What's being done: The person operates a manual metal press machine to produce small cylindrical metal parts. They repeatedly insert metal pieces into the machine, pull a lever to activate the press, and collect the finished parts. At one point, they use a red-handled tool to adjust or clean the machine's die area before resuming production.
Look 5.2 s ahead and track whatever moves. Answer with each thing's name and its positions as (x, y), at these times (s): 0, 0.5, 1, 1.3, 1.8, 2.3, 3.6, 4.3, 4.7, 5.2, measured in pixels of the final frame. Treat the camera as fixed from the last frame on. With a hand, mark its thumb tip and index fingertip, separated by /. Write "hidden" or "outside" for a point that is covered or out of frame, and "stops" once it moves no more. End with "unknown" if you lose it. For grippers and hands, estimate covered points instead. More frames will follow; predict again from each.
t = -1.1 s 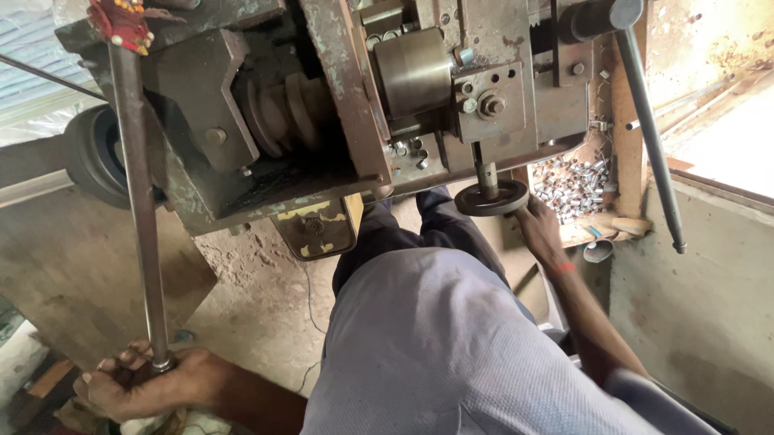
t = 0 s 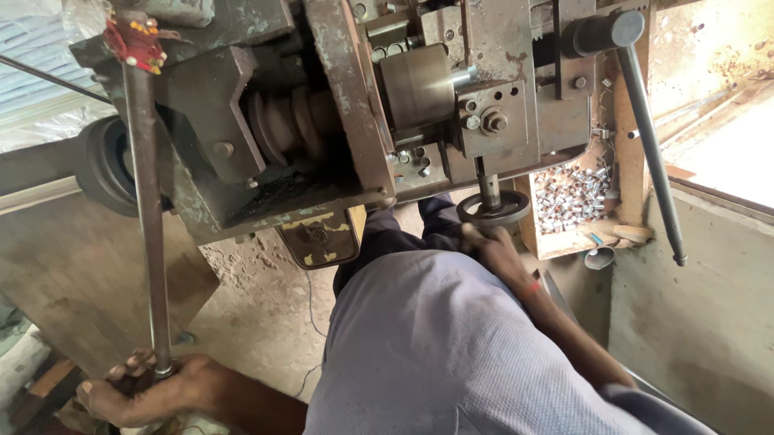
black handwheel: (493, 208) (493, 207) (494, 206) (490, 208) (488, 211) (488, 200) (481, 195) (485, 199) (482, 209) (483, 206)
left hand: (87, 389)/(88, 379) (88, 387)/(103, 380) (91, 386)/(103, 377) (84, 390)/(94, 381) (100, 386)/(108, 376) (110, 379)/(111, 369) (113, 379)/(108, 365) unknown
right hand: (470, 226)/(469, 240) (546, 195)/(518, 229) (530, 206)/(508, 230) (484, 211)/(484, 209) (493, 220)/(487, 203) (499, 202)/(495, 194) (535, 179)/(514, 215) (477, 232)/(465, 235) (475, 212)/(477, 205) (464, 215)/(466, 210)

